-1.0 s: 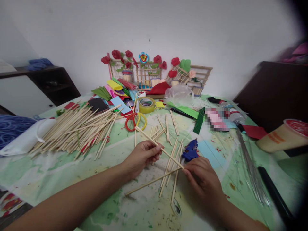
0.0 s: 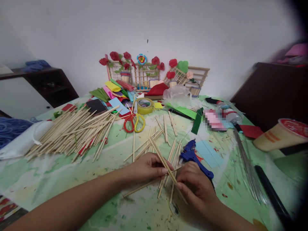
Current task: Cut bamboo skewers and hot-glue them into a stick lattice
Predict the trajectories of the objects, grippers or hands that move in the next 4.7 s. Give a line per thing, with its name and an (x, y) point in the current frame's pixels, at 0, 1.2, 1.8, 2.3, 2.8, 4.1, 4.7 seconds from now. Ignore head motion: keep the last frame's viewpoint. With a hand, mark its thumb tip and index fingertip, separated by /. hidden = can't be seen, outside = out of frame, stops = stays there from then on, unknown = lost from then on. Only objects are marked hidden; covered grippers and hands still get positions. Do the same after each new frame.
glued pair of bamboo skewers: (168, 170) (167, 173) (156, 117) (170, 120) stops
bamboo skewer: (167, 169) (167, 169) (167, 169) (167, 169) (167, 169) (167, 169) (164, 156)
bamboo skewer: (173, 164) (173, 164) (173, 164) (173, 164) (173, 164) (173, 164) (168, 159)
left hand: (172, 173)/(173, 172) (165, 154)/(168, 157) (154, 119)/(155, 118) (163, 108)/(162, 109) (166, 112)/(164, 113) (175, 165)/(166, 163) (165, 159)/(160, 161)
right hand: (178, 185)/(178, 189) (174, 186)/(177, 193) (183, 169)/(183, 180) (181, 172)/(181, 178) stops

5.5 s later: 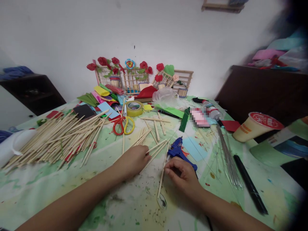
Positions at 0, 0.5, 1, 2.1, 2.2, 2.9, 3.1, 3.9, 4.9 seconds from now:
bamboo skewer: (146, 153) (143, 148) (160, 174) (156, 171) (159, 168) (161, 168) (161, 169) (167, 176) (165, 175)
bamboo skewer: hidden hidden (160, 174) (167, 177) (167, 177) (167, 174) (167, 174) (169, 178) (167, 177)
left hand: (151, 156)/(146, 160) (143, 152)/(139, 158) (166, 168)/(164, 173) (165, 161)/(168, 168) (165, 160)/(168, 168) (169, 170)/(168, 174) (170, 170)/(167, 175) (173, 179)/(170, 184) (173, 178)/(169, 182)
right hand: (167, 169)/(165, 173) (167, 170)/(165, 173) (172, 162)/(170, 167) (174, 161)/(172, 166) (173, 161)/(172, 166) (172, 161)/(169, 164) (172, 161)/(168, 163) (172, 161)/(170, 166) (171, 161)/(168, 162)

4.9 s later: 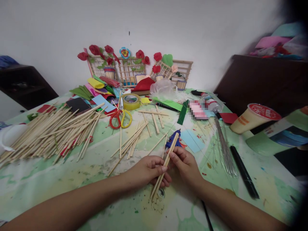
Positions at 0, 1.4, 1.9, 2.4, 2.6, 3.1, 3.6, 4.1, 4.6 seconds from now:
blue hot glue gun: (174, 141) (185, 143) (177, 150) (178, 149) (179, 149) (182, 144) (184, 143) (185, 140) (181, 145)
bamboo skewer: (164, 167) (147, 144) stops
bamboo skewer: (166, 168) (150, 148) stops
left hand: (171, 169)/(168, 172) (154, 142)/(153, 145) stops
right hand: (169, 153)/(167, 154) (184, 153)/(179, 151) (179, 163)/(174, 155) (179, 160)/(176, 152) (180, 159)/(177, 149) (181, 154)/(178, 150) (183, 151)/(179, 151) (184, 150)/(181, 152) (181, 155)/(180, 154)

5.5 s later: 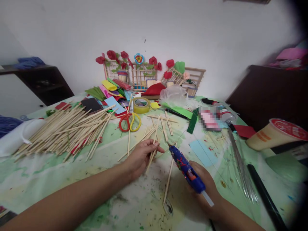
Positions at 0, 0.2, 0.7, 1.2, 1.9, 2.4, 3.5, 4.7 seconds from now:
blue hot glue gun: (186, 171) (184, 174) (176, 188) (174, 190) (172, 193) (171, 196) (193, 146) (193, 146)
bamboo skewer: (153, 148) (152, 142) (151, 142) (150, 141) (148, 139) (147, 137) (158, 160) (157, 161)
bamboo skewer: (154, 152) (154, 146) (155, 140) (154, 141) (152, 140) (151, 138) (162, 165) (169, 158)
left hand: (160, 143)/(159, 147) (159, 141)/(158, 143) (159, 141)/(158, 144) (158, 140)/(156, 142) (156, 137)/(155, 140) (155, 136)/(153, 138) (169, 155)/(166, 157) (166, 152)/(164, 152)

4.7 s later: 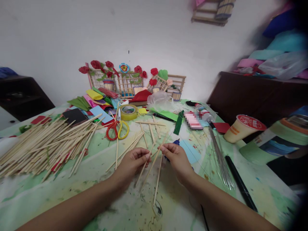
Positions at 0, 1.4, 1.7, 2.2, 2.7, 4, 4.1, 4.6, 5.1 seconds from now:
bamboo skewer: (144, 165) (151, 162) (151, 163) (151, 165) (150, 164) (140, 147) stops
bamboo skewer: (154, 160) (153, 162) (153, 163) (153, 165) (151, 164) (142, 147) stops
left hand: (152, 155)/(150, 155) (152, 161)/(157, 164) (153, 161)/(155, 166) (154, 162)/(155, 167) (154, 160)/(154, 162) (143, 143)/(142, 147) (143, 143)/(142, 147) (145, 145)/(143, 147) (145, 146)/(142, 147)
right hand: (159, 146)/(159, 153) (158, 149)/(159, 156) (158, 150)/(158, 156) (157, 150)/(158, 156) (157, 151)/(154, 152) (150, 170)/(154, 179) stops

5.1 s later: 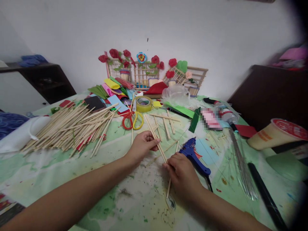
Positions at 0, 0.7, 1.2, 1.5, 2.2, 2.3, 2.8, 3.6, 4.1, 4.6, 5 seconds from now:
bamboo skewer: (156, 140) (153, 139) (154, 137) (155, 137) (159, 137) (159, 137) (157, 137) (169, 121) stops
bamboo skewer: (157, 140) (155, 139) (156, 137) (157, 137) (161, 137) (161, 137) (159, 137) (170, 120) stops
left hand: (163, 139)/(158, 140) (154, 129)/(156, 135) (151, 126)/(157, 130) (153, 127)/(157, 130) (163, 139)/(164, 140) (163, 139)/(164, 140) (162, 139)/(162, 138) (165, 123)/(167, 123) (164, 117)/(165, 118) (145, 139)/(142, 141) (143, 140)/(142, 141)
right hand: (165, 164)/(170, 174) (165, 164)/(169, 174) (167, 163)/(168, 174) (168, 161)/(167, 170) (166, 163)/(168, 173) (165, 163)/(168, 174) (165, 160)/(166, 168) (157, 186)/(159, 191) (157, 188)/(161, 192) (156, 186)/(158, 191) (156, 186)/(157, 192)

